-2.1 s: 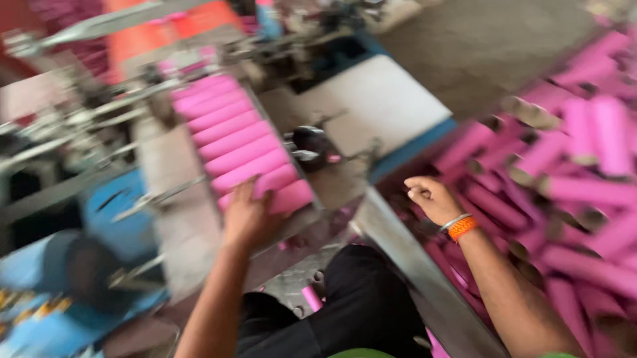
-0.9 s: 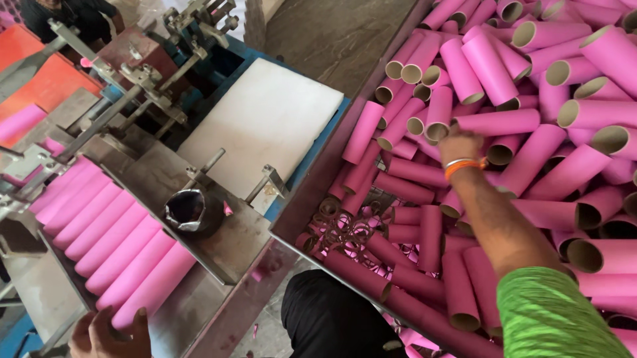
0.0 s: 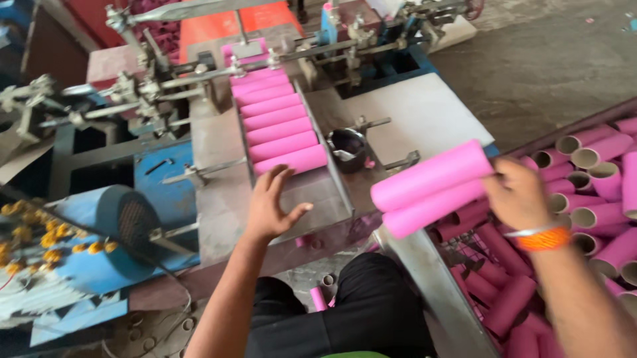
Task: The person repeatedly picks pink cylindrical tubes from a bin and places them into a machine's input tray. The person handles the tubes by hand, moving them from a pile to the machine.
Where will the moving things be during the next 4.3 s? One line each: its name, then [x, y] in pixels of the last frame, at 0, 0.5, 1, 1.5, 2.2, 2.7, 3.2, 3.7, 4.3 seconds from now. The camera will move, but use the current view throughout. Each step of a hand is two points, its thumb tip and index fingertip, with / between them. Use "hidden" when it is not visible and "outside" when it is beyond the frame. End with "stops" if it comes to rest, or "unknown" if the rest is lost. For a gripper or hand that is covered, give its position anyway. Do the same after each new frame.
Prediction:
pair of pink cardboard tubes: [434, 187] [329, 195] [310, 191] [291, 176] [292, 177] [289, 151] stops
pair of pink cardboard tubes: hidden hidden hidden hidden [580, 337] [451, 230] [328, 194] [310, 188] [316, 175]
left hand: [311, 206]/[291, 170] [304, 204]/[298, 178] [305, 214]/[301, 192] [301, 206]/[290, 179] [298, 205]/[287, 183] [301, 211]/[288, 181] [300, 199]/[289, 170] [310, 222]/[305, 187] [305, 212]/[301, 183]
right hand: [483, 178]/[480, 170] [369, 174]/[366, 162] [394, 198]/[402, 189] [552, 322]/[552, 314] [574, 315]/[579, 313] [489, 197]/[479, 191] [377, 149]/[377, 151] [358, 162]/[361, 162] [504, 253]/[511, 244]

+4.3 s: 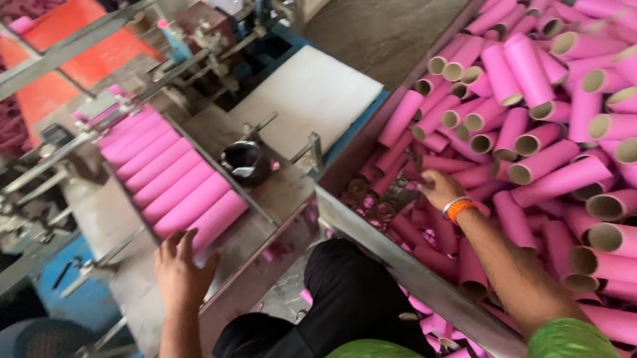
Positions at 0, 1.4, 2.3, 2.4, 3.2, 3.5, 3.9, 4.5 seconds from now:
pair of pink cardboard tubes: [202, 214] [160, 209] [160, 209] [160, 209] hidden hidden hidden hidden
pair of pink cardboard tubes: hidden [419, 150] [202, 230] [199, 231] [182, 217] [189, 214] [180, 220] [146, 216]
pair of pink cardboard tubes: hidden hidden hidden hidden hidden [432, 241] [437, 228] [245, 194]
left hand: [215, 252]/[193, 229] [201, 246]/[179, 231] [225, 254]/[205, 237] [225, 253]/[202, 232] [192, 248]/[169, 239] [197, 243]/[174, 229] [206, 243]/[180, 229] [221, 263]/[180, 232]
right hand: [416, 185]/[419, 175] [444, 140]/[442, 134] [306, 162]/[314, 161] [361, 163]/[368, 162] [457, 217]/[454, 201] [427, 234]/[416, 219] [417, 217]/[416, 217] [261, 161]/[270, 167]

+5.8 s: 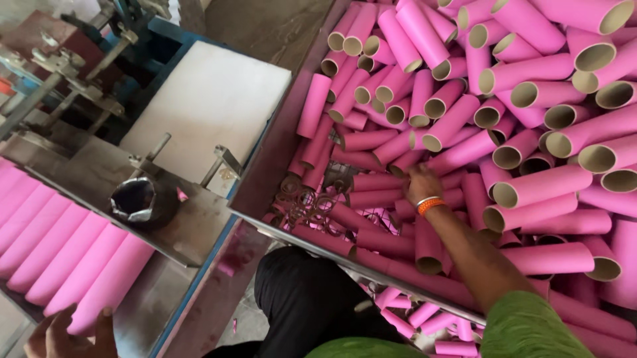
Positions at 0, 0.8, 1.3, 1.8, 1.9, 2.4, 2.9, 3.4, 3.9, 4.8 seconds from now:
pair of pink cardboard tubes: [98, 276] [107, 270] [70, 271] [70, 271] [70, 271] hidden hidden hidden hidden hidden
pair of pink cardboard tubes: hidden [442, 133] [226, 183] [126, 281] [127, 281] [128, 290] [109, 276] [99, 279] [86, 283] [64, 275]
pair of pink cardboard tubes: hidden hidden hidden hidden hidden hidden hidden [384, 184] [312, 134] [124, 283]
left hand: [105, 315]/[79, 321] [107, 311]/[96, 311] [110, 317]/[63, 308] [149, 305]/[120, 299] [148, 303]/[122, 296] [104, 313]/[72, 316] [108, 314]/[77, 317] [105, 311]/[74, 312] [100, 306]/[66, 307] [157, 304]/[117, 289]
right hand: [404, 183]/[408, 168] [434, 137]/[433, 139] [251, 159]/[248, 154] [162, 223]/[167, 209] [208, 201]/[212, 188] [412, 217]/[413, 204] [346, 203]/[345, 194] [371, 188]/[374, 175] [347, 130]/[339, 117] [247, 187]/[234, 184]

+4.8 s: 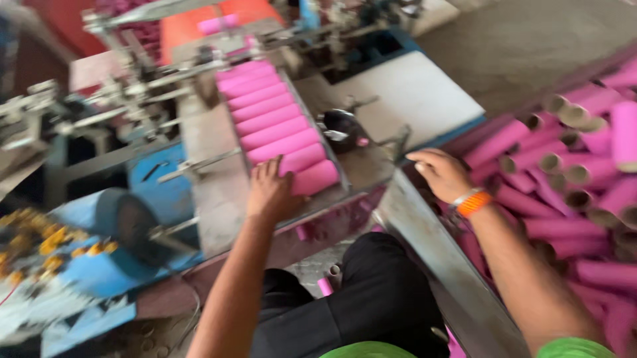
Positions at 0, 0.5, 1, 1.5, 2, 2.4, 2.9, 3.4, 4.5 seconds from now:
pair of pink cardboard tubes: [299, 171] [282, 172] [272, 160] [276, 159] [284, 157] [270, 144] [270, 144] hidden hidden
pair of pink cardboard tubes: hidden hidden hidden [553, 278] [530, 235] [379, 161] [290, 181] [298, 180] [291, 161]
left hand: [307, 201]/[292, 172] [279, 185]/[263, 165] [271, 189]/[256, 174] [277, 188]/[262, 174] [293, 185]/[278, 164] [300, 190]/[277, 151] [299, 203]/[290, 184] [287, 191]/[276, 173] [287, 189]/[275, 176]
right hand: [420, 167]/[412, 158] [591, 306]/[599, 298] [498, 278]/[510, 266] [538, 268]/[541, 265] [558, 233]/[538, 220] [420, 158]/[412, 145] [366, 160]/[356, 148] [569, 279]/[571, 268] [467, 224]/[471, 205]

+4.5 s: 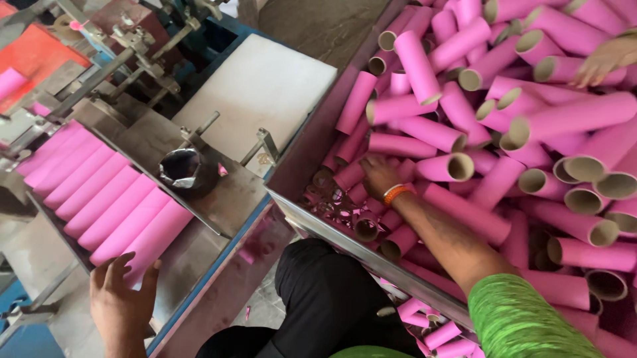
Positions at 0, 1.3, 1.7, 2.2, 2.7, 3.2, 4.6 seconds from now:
pair of pink cardboard tubes: [142, 234] [78, 255] [78, 255] hidden hidden hidden hidden
pink cardboard tube: [358, 175] outside [215, 332] [131, 233] [123, 233] [140, 225] [107, 212]
left hand: [157, 263]/[134, 258] outside/[164, 351] outside/[165, 344] outside outside [162, 254]/[133, 234] [142, 256]/[125, 250]
right hand: [366, 182]/[361, 163] outside/[204, 328] [246, 335]/[207, 304] [153, 241]/[114, 223] [220, 179]/[201, 157] [387, 170]/[390, 146] [393, 125]/[392, 122]

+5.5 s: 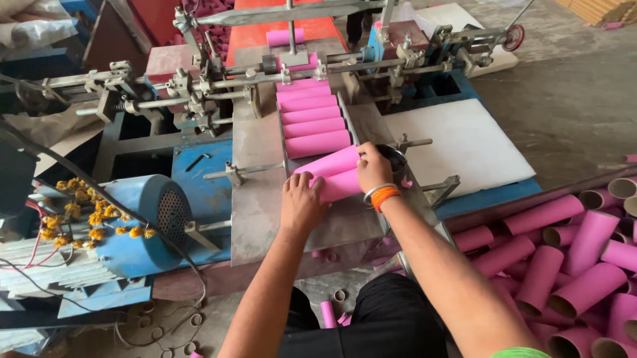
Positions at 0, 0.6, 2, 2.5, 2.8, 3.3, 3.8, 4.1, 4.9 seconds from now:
pair of pink cardboard tubes: [333, 174] [310, 169] [312, 139] [312, 139] [312, 139] [312, 139] [312, 139] hidden hidden
pair of pink cardboard tubes: hidden hidden [514, 226] [490, 244] [524, 258] [378, 181] [328, 177] [337, 165] [341, 149]
pair of pink cardboard tubes: hidden hidden hidden hidden hidden hidden hidden [529, 254] [512, 256]
left hand: [330, 204]/[324, 180] [318, 193]/[308, 171] [322, 206]/[316, 191] [320, 195]/[314, 181] [361, 192]/[356, 173] [325, 210]/[309, 175] [321, 208]/[313, 183] [316, 203]/[310, 186] [467, 278]/[484, 265]
right hand: [360, 156]/[362, 149] [540, 256]/[542, 248] [516, 235]/[509, 233] [510, 228]/[509, 227] [542, 232]/[537, 219] [417, 168]/[421, 155] [430, 198]/[432, 195] [542, 297]/[554, 286] [525, 278]/[527, 257]

